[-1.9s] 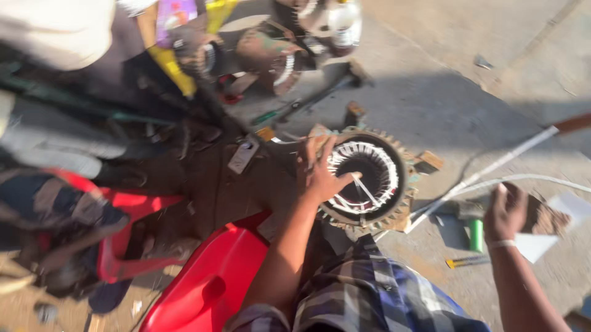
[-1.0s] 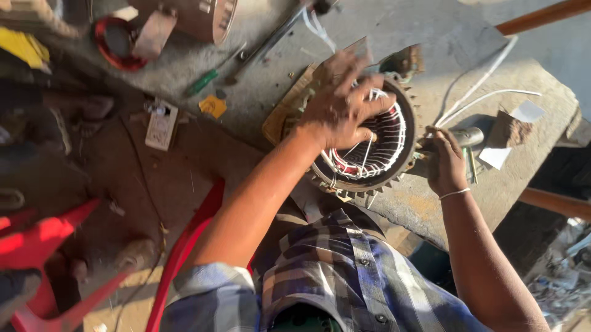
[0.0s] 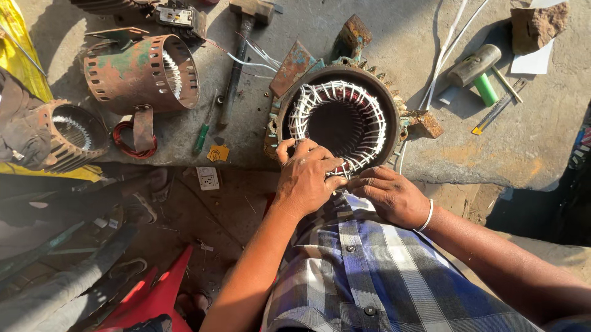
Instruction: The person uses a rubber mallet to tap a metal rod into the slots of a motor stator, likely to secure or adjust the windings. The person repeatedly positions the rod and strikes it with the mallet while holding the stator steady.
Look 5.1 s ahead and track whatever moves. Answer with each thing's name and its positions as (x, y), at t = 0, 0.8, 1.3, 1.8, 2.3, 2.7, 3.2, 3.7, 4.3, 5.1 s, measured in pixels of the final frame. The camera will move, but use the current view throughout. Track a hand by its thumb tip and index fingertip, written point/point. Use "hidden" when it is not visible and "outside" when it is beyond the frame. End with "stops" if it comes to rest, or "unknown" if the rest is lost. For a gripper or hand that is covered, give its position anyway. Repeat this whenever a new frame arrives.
green-handled mallet: (477, 72) (477, 72) (477, 72) (483, 74) (469, 166) (425, 240) (429, 176) (421, 132) (457, 32) outside
white lacing cord: (346, 174) (362, 178) (370, 154) (353, 148) (360, 141) (374, 137) (372, 132) (367, 167) (380, 182) (386, 180)
left hand: (344, 180)/(341, 165) (357, 164)/(346, 132) (339, 159)/(353, 137) (340, 136)/(354, 132) (345, 145)/(373, 111) (358, 124)/(389, 98) (360, 125)/(380, 98) (396, 194)/(383, 181) (388, 221)/(397, 207) (387, 218)/(401, 207)
right hand: (365, 204)/(354, 192) (355, 150)/(369, 149) (393, 139)/(391, 135) (474, 92)/(511, 61) (458, 181)/(451, 164) (393, 209)/(399, 196) (421, 191)/(414, 195) (426, 161)/(425, 151) (458, 59)/(444, 77) (523, 170)/(492, 157)

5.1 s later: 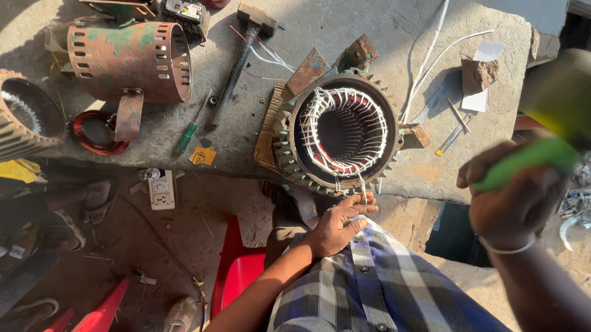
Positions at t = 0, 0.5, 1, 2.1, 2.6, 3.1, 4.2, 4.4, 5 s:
green-handled mallet: (554, 124) (381, 156) (393, 175) (438, 117) stops
white lacing cord: (362, 186) (360, 185) (346, 177) (347, 178) (350, 170) (347, 178) (347, 165) (349, 170) (352, 161)
left hand: (364, 223)/(376, 212) (362, 221)/(373, 217) (357, 213)/(362, 203) (398, 206)/(402, 186) (343, 174)/(339, 166) (334, 168)/(330, 166) (336, 164)/(336, 161) (342, 170)/(337, 165) (337, 151)/(332, 153)
right hand: (487, 163)/(460, 156) (388, 182)/(397, 170) (385, 179)/(382, 167) (347, 166)/(338, 158) (368, 194)/(360, 189) (337, 152)/(341, 149) (365, 169)/(361, 169) (366, 178)/(357, 176) (351, 146)/(350, 143)

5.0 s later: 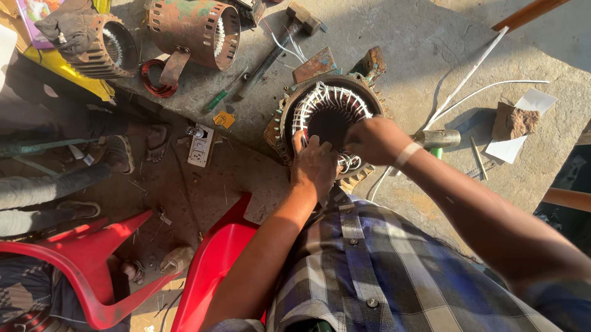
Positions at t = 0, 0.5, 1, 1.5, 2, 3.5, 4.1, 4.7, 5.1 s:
green-handled mallet: (438, 141) (438, 141) (438, 141) (434, 143) (388, 180) (354, 124) (348, 116) (436, 149) (447, 125)
white lacing cord: (346, 164) (351, 163) (355, 150) (333, 155) (351, 158) (356, 179) (371, 176) (368, 173) (347, 170)
left hand: (337, 151)/(333, 152) (337, 157)/(333, 165) (337, 157)/(340, 160) (324, 149)/(315, 140) (345, 128)/(359, 122) (362, 214)/(366, 205) (362, 212)/(371, 209) (360, 206)/(369, 204) (353, 198)/(358, 189)
right hand: (347, 149)/(349, 147) (342, 151)/(359, 151) (367, 158)/(366, 137) (415, 158)/(443, 152) (390, 206)/(392, 203) (364, 130)/(376, 128) (364, 125)/(382, 107) (412, 173)/(422, 171) (433, 145)/(450, 140)

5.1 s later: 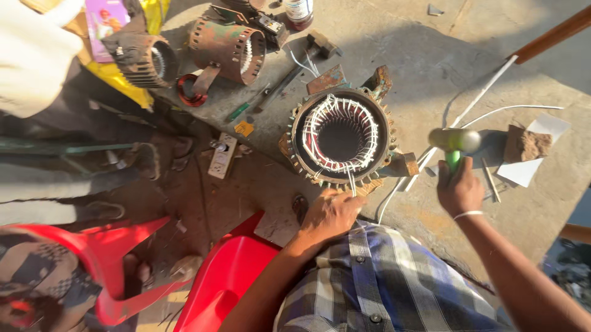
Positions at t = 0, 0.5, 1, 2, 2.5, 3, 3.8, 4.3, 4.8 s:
green-handled mallet: (454, 146) (430, 151) stops
white lacing cord: (352, 182) (352, 176) (359, 167) (347, 167) (351, 161) (352, 176) (359, 166) (364, 178) (368, 176)
left hand: (356, 210)/(362, 201) (367, 204)/(371, 185) (354, 171)/(356, 168) (331, 168)/(339, 168) (336, 163)/(338, 169) (351, 171)/(341, 164) (348, 166)/(349, 161) (356, 167)/(346, 165) (354, 165)/(343, 166)
right hand: (441, 166)/(459, 163) (387, 164)/(381, 151) (363, 182)/(357, 177) (360, 180)/(355, 173) (365, 179)/(359, 174) (349, 151)/(351, 148) (379, 169)/(367, 171) (382, 188)/(370, 185) (351, 145)/(355, 144)

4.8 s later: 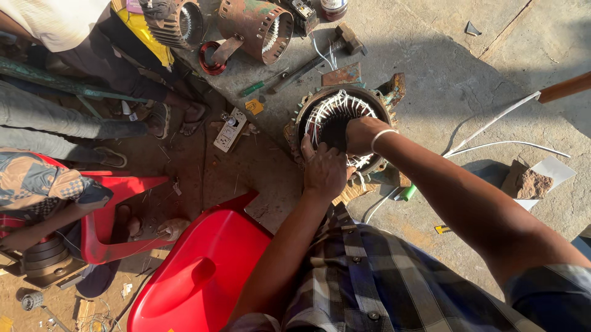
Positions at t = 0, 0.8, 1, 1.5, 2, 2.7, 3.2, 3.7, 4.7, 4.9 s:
green-handled mallet: (409, 191) (409, 191) (418, 180) (427, 168) (389, 185) (415, 188) (464, 212) (352, 131) (459, 188) (383, 181)
white lacing cord: (360, 179) (368, 162) (368, 158) (352, 157) (364, 161) (367, 157) (362, 183) (377, 192) (371, 189) (363, 189)
left hand: (350, 165)/(338, 164) (351, 164)/(356, 157) (351, 155)/(362, 150) (343, 154)/(336, 142) (354, 150)/(348, 149) (358, 147)/(351, 145) (362, 199)/(365, 199) (366, 215)/(377, 209) (367, 213)/(376, 201) (361, 208)/(368, 200)
right hand: (351, 146)/(355, 145) (390, 159)/(386, 151) (395, 164)/(398, 153) (406, 183)/(429, 179) (397, 220)/(400, 211) (406, 204)/(403, 207) (455, 228)/(448, 230) (362, 137)/(370, 137) (406, 187)/(416, 179) (388, 198)/(402, 190)

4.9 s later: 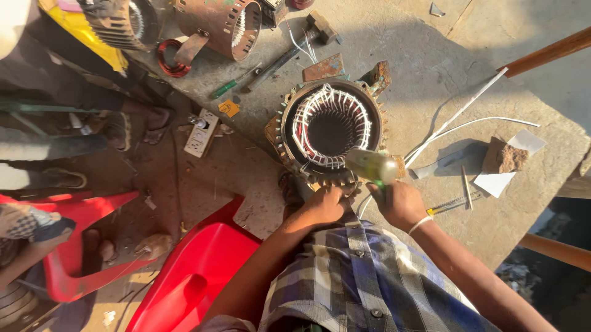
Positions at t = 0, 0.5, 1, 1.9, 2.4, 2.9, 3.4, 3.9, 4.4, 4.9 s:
green-handled mallet: (373, 170) (437, 145) (418, 162) stops
small green-handled screwdriver: (232, 84) (232, 84) (232, 84) (244, 98) (461, 141) (389, 159) (380, 157) (373, 168) (381, 169) (378, 183)
white lacing cord: (351, 179) (350, 164) (390, 176) (371, 180) (359, 182) (352, 176) (346, 176) stops
left hand: (352, 199)/(357, 190) (354, 202)/(355, 172) (388, 216)/(398, 187) (411, 247)/(429, 229) (369, 210)/(366, 205) (367, 214)/(359, 194) (339, 207)/(341, 198) (341, 205)/(336, 199) (340, 205)/(337, 199) (345, 208)/(339, 196)
right hand: (381, 187)/(392, 177) (423, 161)/(438, 161) (395, 99)/(395, 95) (247, 103)/(257, 93) (457, 141)/(462, 132) (384, 167)/(391, 149) (375, 166)/(386, 148) (372, 177)/(381, 161) (381, 181)/(392, 164) (380, 189)/(387, 180)

